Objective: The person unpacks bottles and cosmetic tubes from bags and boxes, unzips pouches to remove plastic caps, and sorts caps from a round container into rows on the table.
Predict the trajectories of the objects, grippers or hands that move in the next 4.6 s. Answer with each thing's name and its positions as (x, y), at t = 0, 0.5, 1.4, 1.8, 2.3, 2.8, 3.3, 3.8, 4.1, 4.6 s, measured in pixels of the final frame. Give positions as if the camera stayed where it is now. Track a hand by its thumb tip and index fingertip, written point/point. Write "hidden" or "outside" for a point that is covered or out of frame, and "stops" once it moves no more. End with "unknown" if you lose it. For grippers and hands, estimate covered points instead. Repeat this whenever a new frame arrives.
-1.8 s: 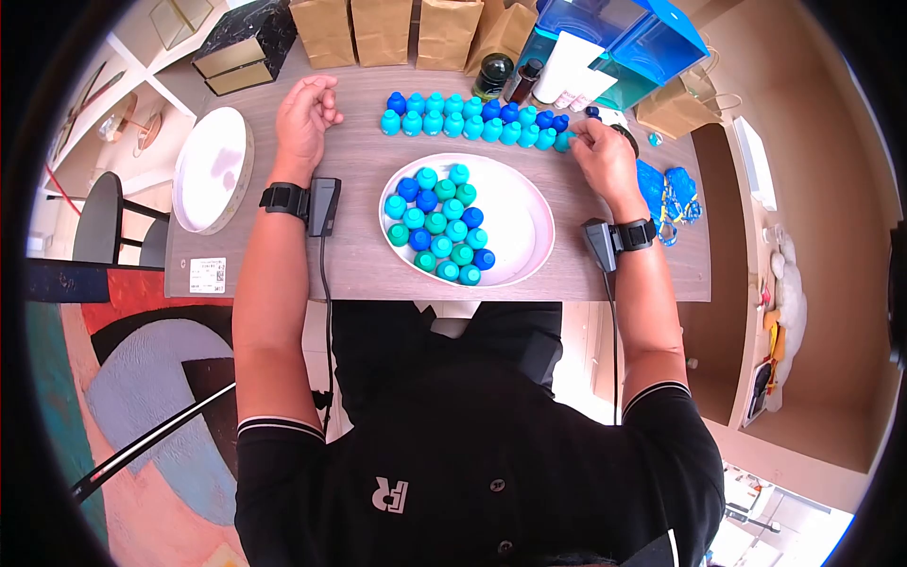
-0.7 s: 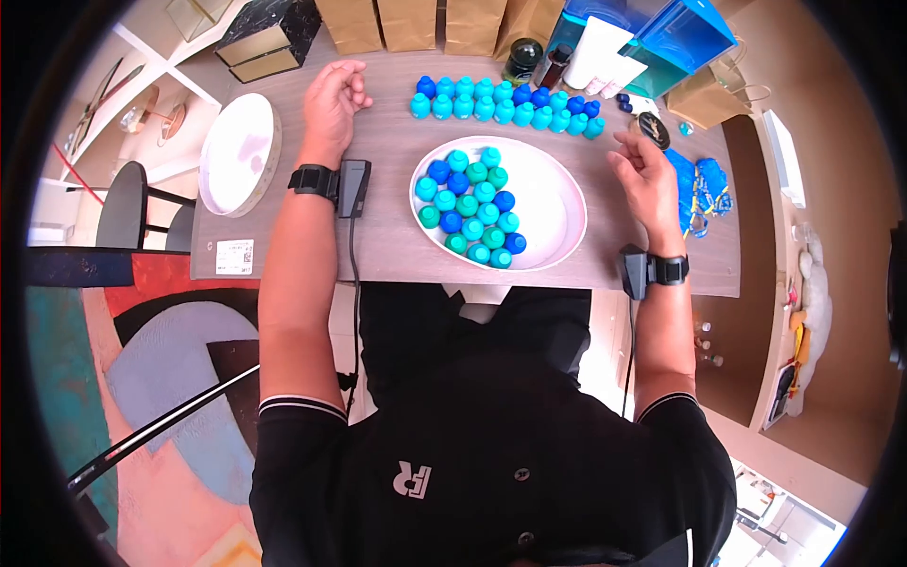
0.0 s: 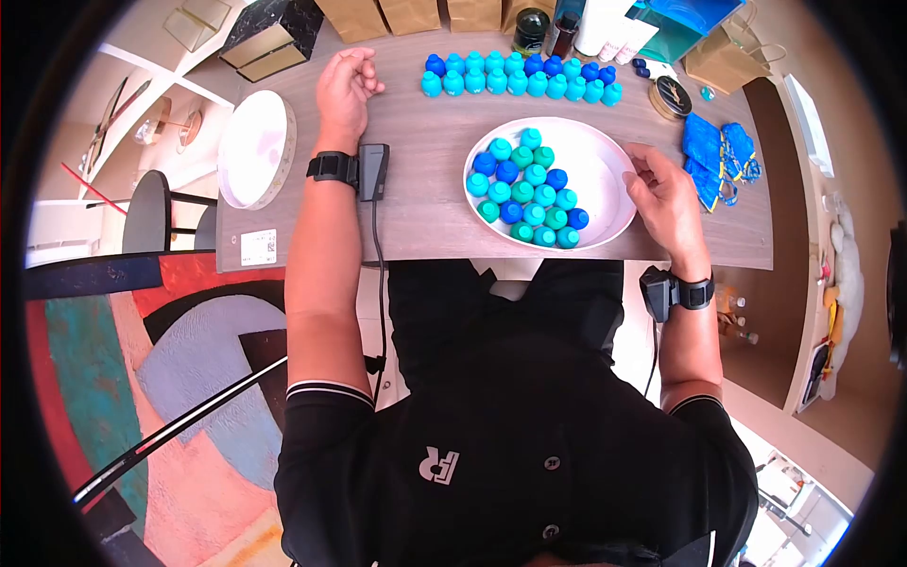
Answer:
turquoise plastic cap: (531, 137) (531, 137) (488, 58) (422, 102) (428, 110) (435, 108) (444, 107) (456, 105) stops
green plastic cap: (543, 156) (543, 156) (543, 156) (543, 156) (543, 156) (543, 156) (550, 132) (456, 104) (458, 106) (465, 106)
left hand: (356, 54)/(371, 52) (491, 107)/(496, 101) (490, 66)/(487, 49) (425, 93)/(405, 84) (435, 102)/(413, 94) (534, 136)/(542, 123) (545, 125)/(552, 114) (452, 95)/(447, 84) (455, 104)/(444, 93) (507, 139)/(518, 127)

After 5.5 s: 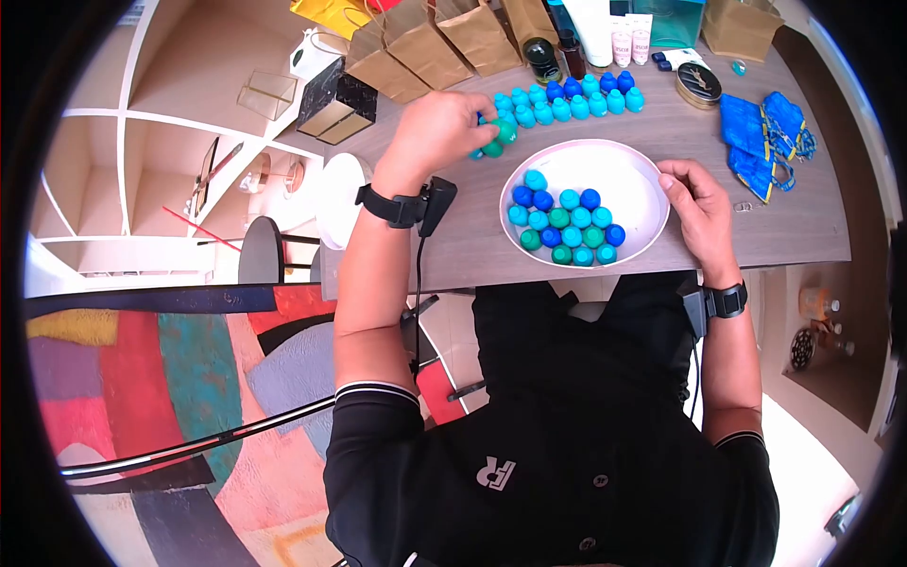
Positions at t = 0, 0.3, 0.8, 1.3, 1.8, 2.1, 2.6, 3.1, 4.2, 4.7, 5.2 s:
turquoise plastic cap: (534, 180) (534, 180) (534, 180) (537, 178) (518, 117) (527, 132) stops
dark blue plastic cap: (523, 196) (523, 196) (523, 196) (523, 196) (523, 196) (523, 196) (523, 196) (523, 196) (523, 196) (532, 117) (548, 130)
left hand: (491, 128)/(488, 114) (500, 133)/(498, 124) (498, 137)/(493, 125) (524, 177)/(535, 166) (504, 116)/(506, 101) (520, 130)/(515, 122) (516, 138)/(505, 126) (503, 146)/(499, 129) (507, 196)/(513, 183) (518, 118)/(512, 104) (540, 130)/(527, 119)

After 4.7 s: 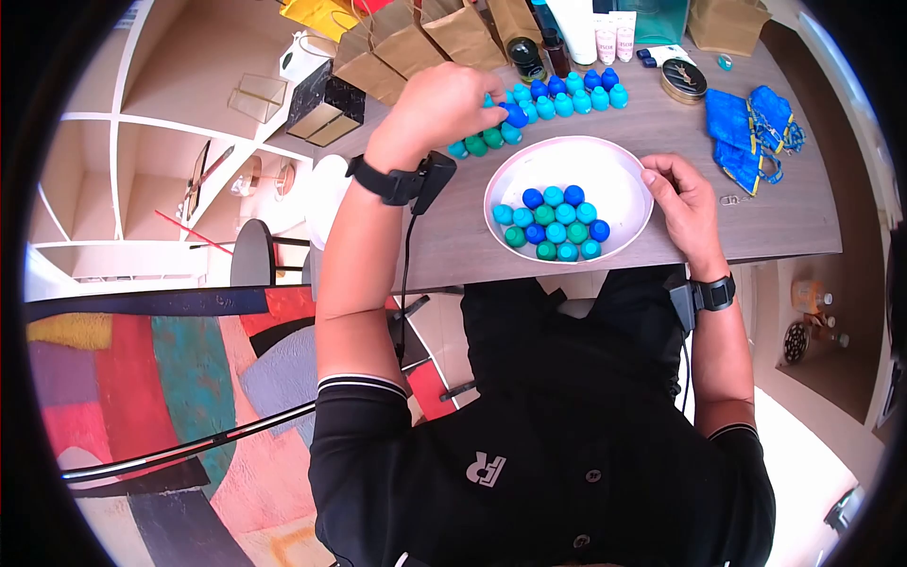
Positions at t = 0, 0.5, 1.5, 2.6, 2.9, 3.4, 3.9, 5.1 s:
dark blue plastic cap: (514, 115) (531, 128) stops
dark blue plastic cap: (533, 198) (533, 198) (534, 162) (551, 125) stops
turquoise plastic cap: (553, 196) (553, 196) (553, 196) (553, 196) (556, 195) (561, 110) (569, 122) (568, 121)
dark blue plastic cap: (574, 194) (574, 194) (574, 194) (574, 194) (574, 194) (574, 194) (574, 194) (585, 103)
left hand: (500, 116)/(495, 103) (524, 129)/(511, 117) (524, 170)/(530, 153) (540, 131)/(539, 117) (545, 199)/(557, 184) (550, 116)/(552, 100) (561, 117)/(561, 104) (580, 102)/(580, 85)

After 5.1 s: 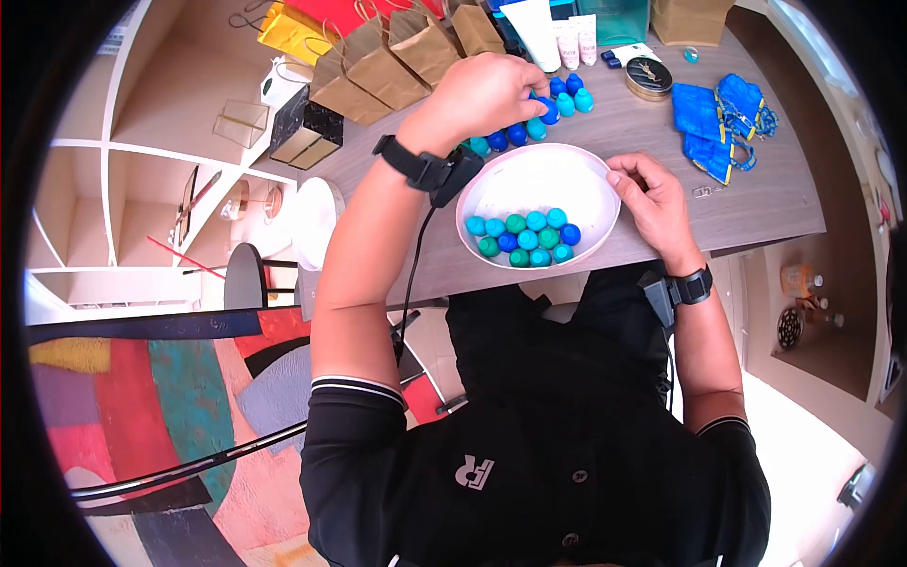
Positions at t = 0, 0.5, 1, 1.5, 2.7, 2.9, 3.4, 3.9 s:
turquoise plastic cap: (556, 218) (556, 218) (556, 218) (556, 218) (546, 215) (546, 209) (587, 135) (578, 118)
left hand: (540, 110)/(539, 94) (551, 122)/(549, 107) (529, 112)/(523, 105) (510, 106)/(508, 100) (411, 159)/(401, 151) (429, 170)/(408, 157) (442, 171)/(415, 160) (427, 154)/(414, 161)
right hand: (610, 177)/(609, 169) (609, 178)/(609, 169) (609, 178)/(608, 170) (610, 178)/(607, 170) (552, 219)/(544, 203) (553, 216)/(547, 201) (595, 133)/(596, 122) (581, 118)/(581, 106)

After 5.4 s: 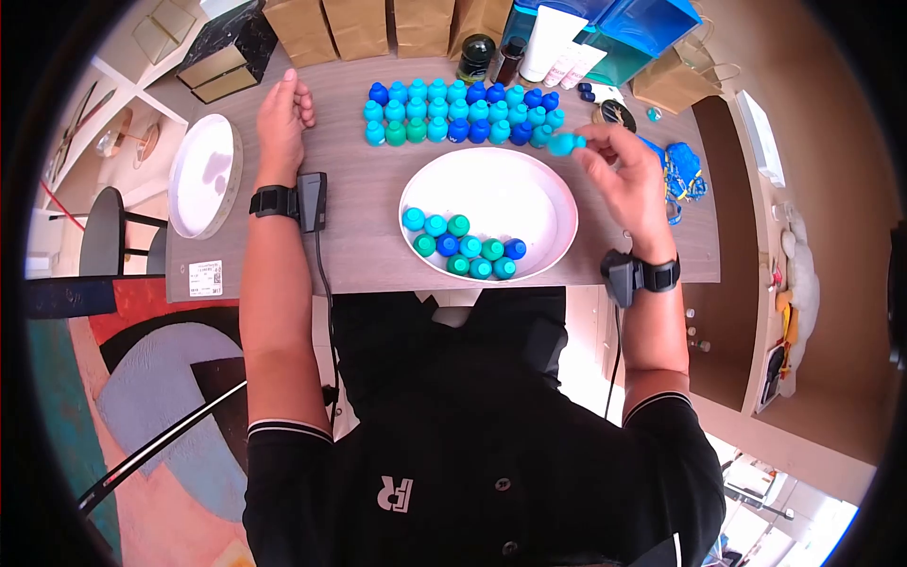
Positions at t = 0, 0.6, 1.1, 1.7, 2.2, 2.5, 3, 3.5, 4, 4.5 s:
green plastic cap: (458, 224) (458, 224) (458, 224) (458, 224) (461, 213) (398, 154) (373, 156) stops
turquoise plastic cap: (435, 224) (435, 224) (435, 224) (435, 224) (435, 224) (435, 224) (435, 224) (434, 224) (422, 160) (401, 156)
right hand: (574, 160)/(574, 144) (569, 147)/(571, 130) (576, 151)/(578, 131) (493, 229)/(476, 212) (477, 219)/(463, 204) (409, 153)/(396, 141) (383, 151)/(371, 138) (442, 224)/(429, 208) (429, 171)/(424, 150) (401, 156)/(399, 147)

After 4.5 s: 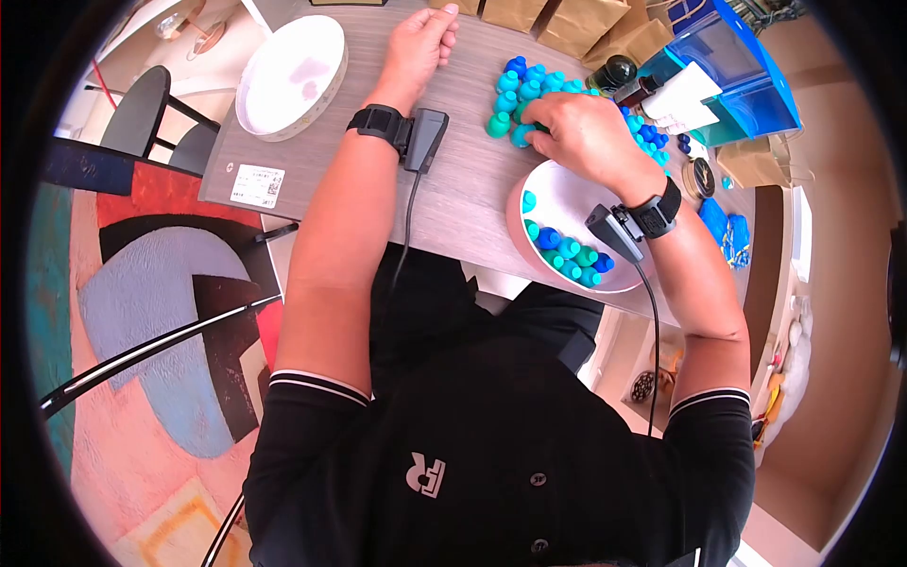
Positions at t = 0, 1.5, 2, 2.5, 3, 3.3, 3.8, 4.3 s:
turquoise plastic cap: (529, 201) (545, 140) stops
dark blue plastic cap: (604, 262) (604, 262) (604, 262) (604, 262) (604, 262) (602, 272) (593, 138) (564, 144)
right hand: (535, 138)/(535, 128) (558, 141)/(563, 131) (628, 189)/(633, 171) (656, 239)/(652, 217) (629, 287)/(627, 265) (624, 279)/(622, 265) (608, 149)/(617, 139) (576, 148)/(584, 136)

